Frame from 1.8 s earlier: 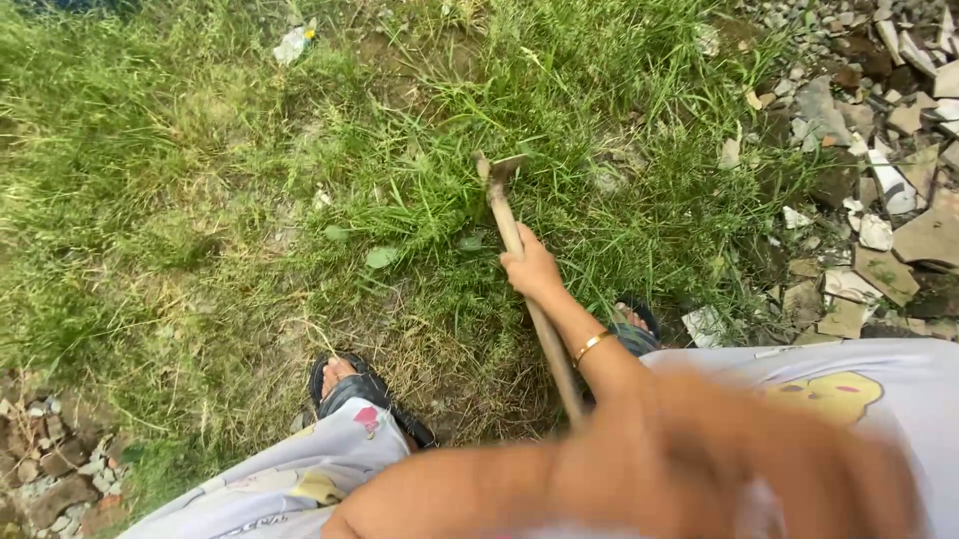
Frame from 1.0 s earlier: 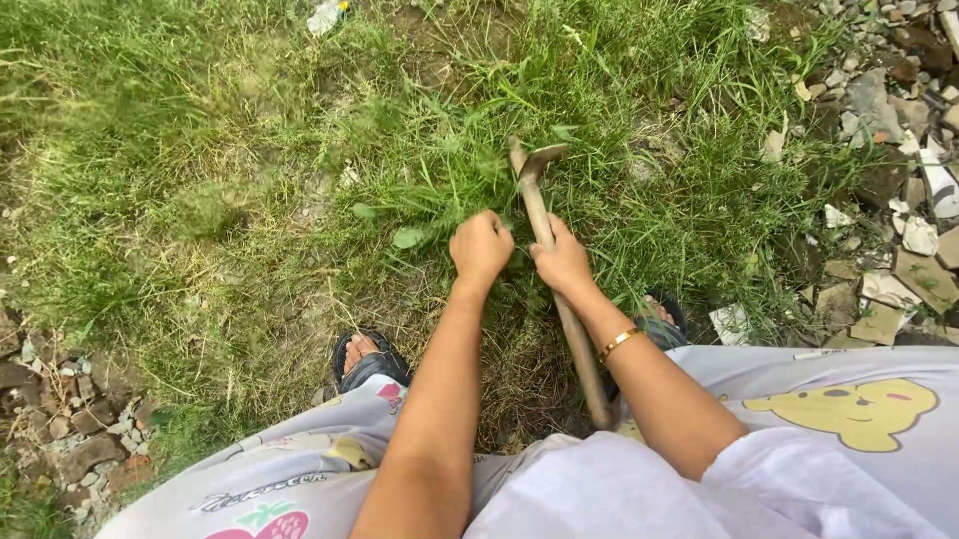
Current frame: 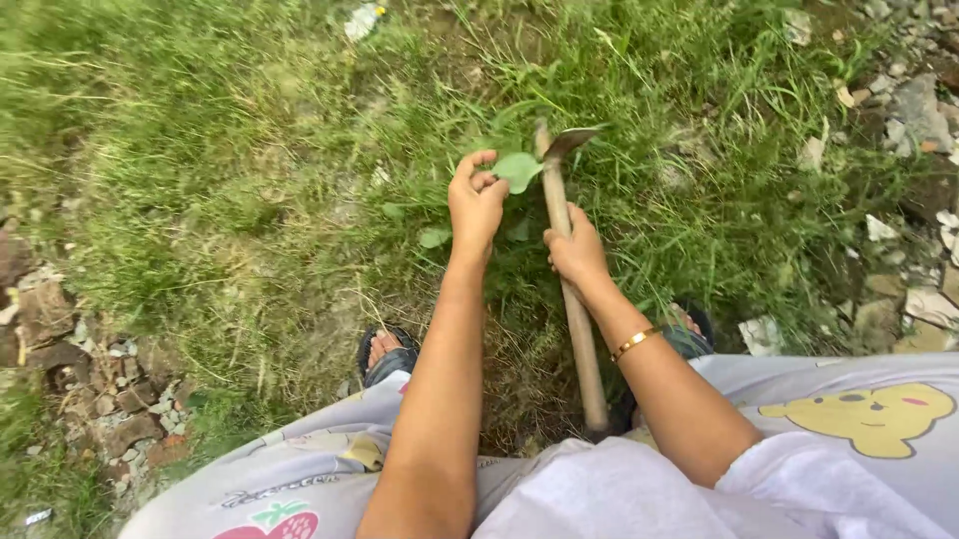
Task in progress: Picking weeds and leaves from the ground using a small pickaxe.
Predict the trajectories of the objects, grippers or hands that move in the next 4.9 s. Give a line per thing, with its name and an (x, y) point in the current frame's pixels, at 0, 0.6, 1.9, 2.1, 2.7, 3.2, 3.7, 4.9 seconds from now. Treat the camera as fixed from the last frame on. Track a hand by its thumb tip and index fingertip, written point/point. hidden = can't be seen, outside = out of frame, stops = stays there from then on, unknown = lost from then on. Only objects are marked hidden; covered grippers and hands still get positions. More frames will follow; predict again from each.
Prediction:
small pickaxe with wooden handle: (563, 240) (437, 272) (514, 203) (580, 183) (584, 235) (571, 231) stops
broad pale green leaf: (517, 171) (323, 212) hidden hidden (193, 380) stops
folded green leaf: (518, 229) (518, 229) (518, 229) (518, 229) (518, 229) (518, 229) (524, 210) (526, 200)
left hand: (502, 185)/(494, 157) (295, 221)/(300, 200) (274, 202)/(283, 190) (433, 217)/(444, 216) (528, 241)/(521, 210) (531, 244)/(529, 220) (530, 229)/(524, 213) (526, 199)/(522, 205)
right hand: (545, 234)/(560, 204) (414, 278)/(411, 245) (485, 197)/(489, 167) (556, 188)/(563, 173) (566, 227)/(578, 229) (554, 224)/(574, 219) (557, 229)/(576, 216) (553, 234)/(569, 217)

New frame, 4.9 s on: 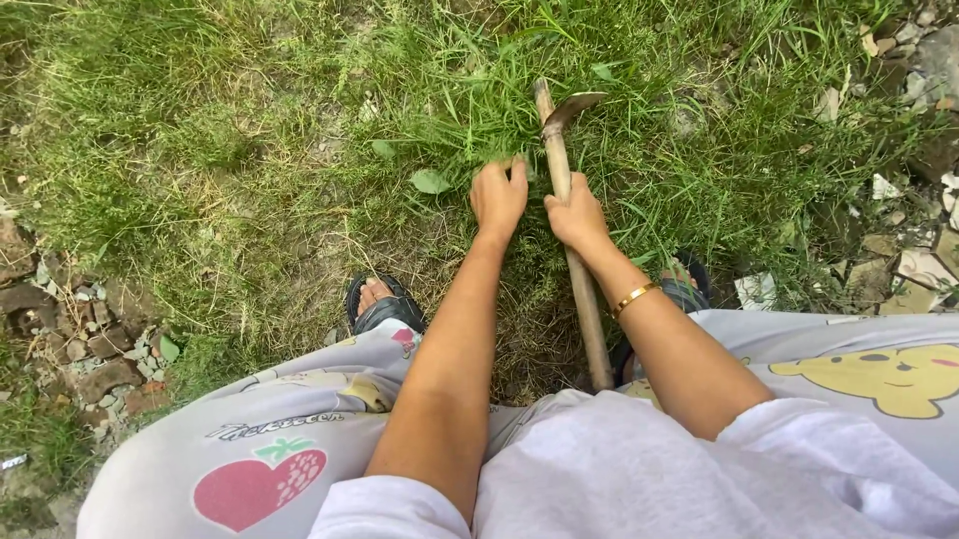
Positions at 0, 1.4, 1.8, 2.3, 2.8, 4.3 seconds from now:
small pickaxe with wooden handle: (565, 198) (482, 202) (373, 255) (375, 261) (518, 147) (501, 197)
folded green leaf: (521, 166) (390, 108) (153, 265) (190, 348) stops
oval green leaf: (430, 181) (430, 181) (430, 181) (430, 181) (430, 181) (460, 208)
left hand: (520, 161)/(515, 168) (370, 117)/(384, 76) (153, 279)/(137, 269) (124, 318)/(129, 314) (390, 195)/(394, 198) (470, 219)/(460, 207)
right hand: (547, 199)/(565, 182) (454, 204)/(459, 183) (342, 263)/(344, 241) (348, 277)/(348, 249) (492, 143)/(497, 118) (491, 211)/(493, 182)

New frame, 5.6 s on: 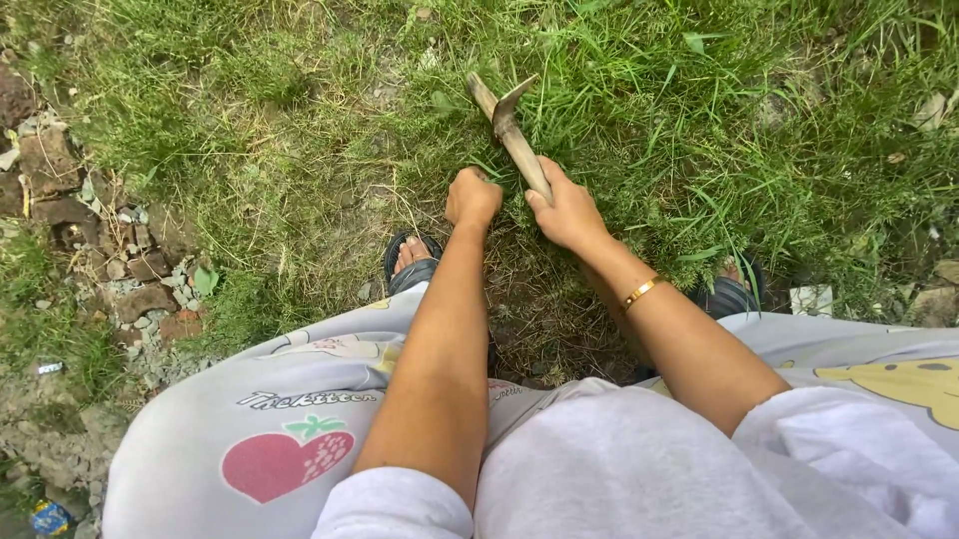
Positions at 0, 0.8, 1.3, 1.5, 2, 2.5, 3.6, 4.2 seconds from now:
small pickaxe with wooden handle: (536, 180) (537, 185) (541, 186) (542, 170) (480, 166) (446, 179) (471, 139) (455, 133)
oval green leaf: hidden hidden hidden hidden (202, 128) hidden (162, 315) (162, 315)
left hand: (490, 189)/(484, 178) (495, 189)/(488, 185) (480, 175)/(471, 165) (429, 114)/(424, 106) (228, 143)/(240, 119) (182, 252)/(194, 252) (430, 150)/(427, 141) (421, 156)/(420, 144)
right hand: (530, 195)/(542, 156) (530, 199)/(541, 162) (531, 198)/(537, 162) (523, 176)/(532, 141) (458, 179)/(455, 140) (427, 187)/(420, 152) (450, 133)/(461, 130) (439, 145)/(452, 132)

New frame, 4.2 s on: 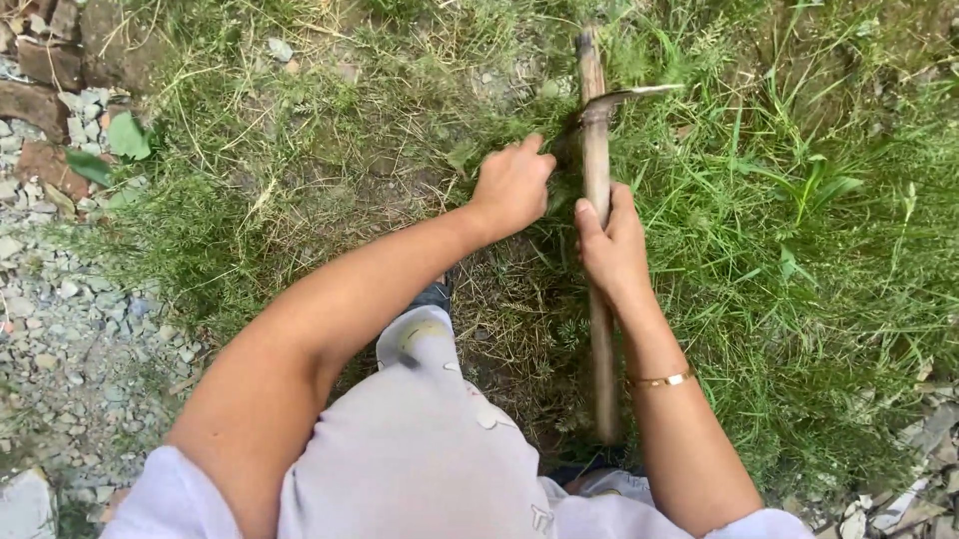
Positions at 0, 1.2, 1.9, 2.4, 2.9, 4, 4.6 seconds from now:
small pickaxe with wooden handle: (598, 202) (568, 207) (570, 207) (578, 205) (574, 210) (576, 211) (601, 206)
left hand: (532, 185)/(539, 173) (517, 182)/(517, 177) (510, 172)/(522, 152) (510, 187)/(515, 185) (536, 203)/(540, 180) (533, 180)/(538, 154) (527, 184)/(520, 171)
right hand: (578, 204)/(590, 195) (553, 213)/(578, 179) (552, 213)/(575, 179) (559, 210)/(585, 175) (558, 213)/(581, 178) (560, 211)/(584, 175) (578, 207)/(596, 171)

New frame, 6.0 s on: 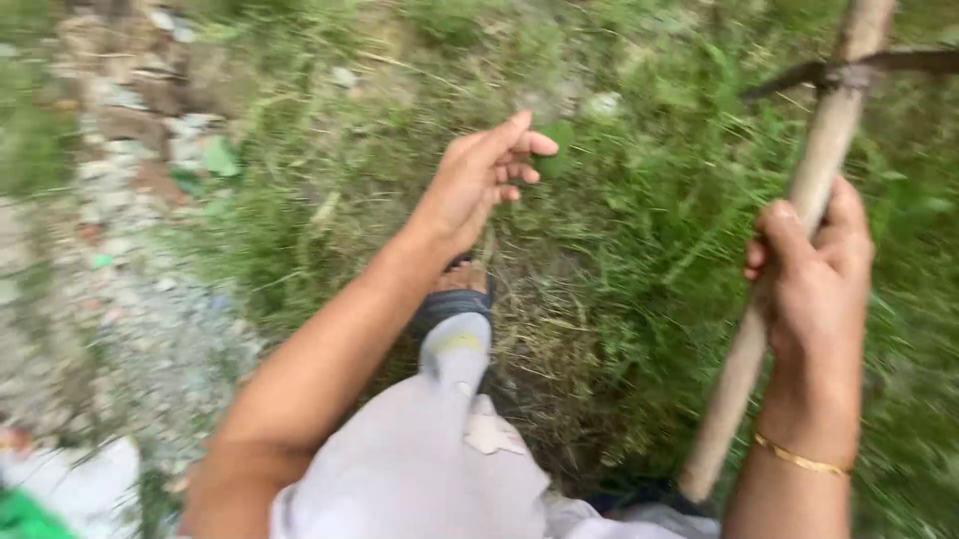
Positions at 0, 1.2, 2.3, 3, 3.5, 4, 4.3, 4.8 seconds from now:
small pickaxe with wooden handle: (803, 210) (653, 242) (919, 398) (876, 396) (850, 392) (833, 406) (756, 383) (721, 357)
green leaf with stem: (553, 151) hidden (688, 314) stops
left hand: (517, 124)/(544, 150) (202, 82)/(211, 90) (669, 250)/(706, 201) (716, 342)/(728, 317) (694, 379)/(690, 349) (741, 232)/(733, 205) (732, 323)/(738, 308) (681, 269)/(708, 255)
right hand: (769, 206)/(790, 172) (629, 266)/(658, 212) outside (942, 309)/(926, 319) (934, 303)/(906, 314) (851, 350)/(857, 341) (756, 357)/(757, 349) (726, 333)/(739, 317)

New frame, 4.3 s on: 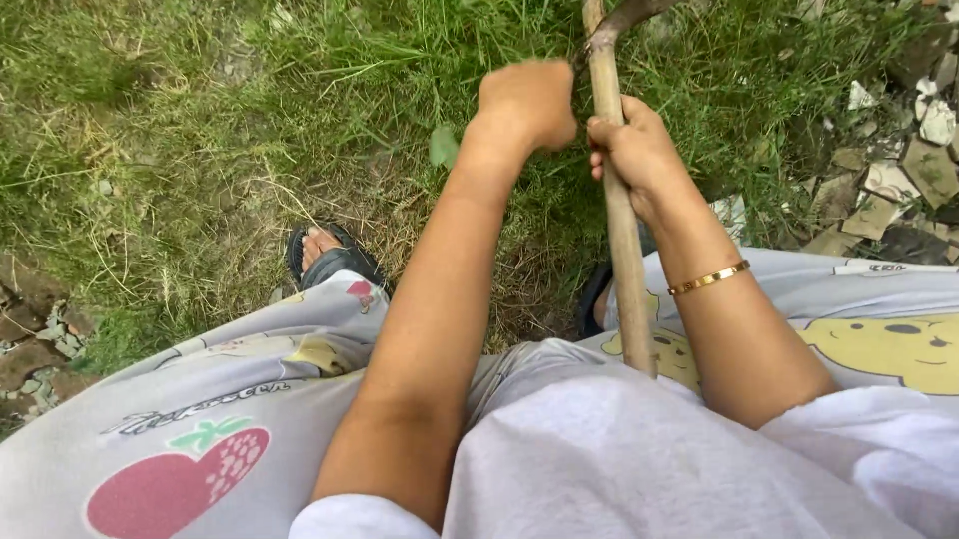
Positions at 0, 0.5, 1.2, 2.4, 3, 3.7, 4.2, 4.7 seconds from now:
small pickaxe with wooden handle: (613, 142) (583, 147) (559, 144) (560, 137) (555, 138) (553, 143) (551, 137) (550, 135)
left hand: (544, 113)/(547, 96) (487, 109)/(500, 77) (526, 141)/(520, 116) (510, 125)/(510, 109) (505, 108)/(500, 97) (498, 112)/(504, 107) (499, 114)/(507, 105) (500, 106)/(504, 104)
right hand: (588, 122)/(589, 113) (560, 125)/(569, 100) (540, 138)/(550, 103) (545, 142)/(556, 95) (540, 144)/(552, 103) (538, 145)/(553, 105) stops

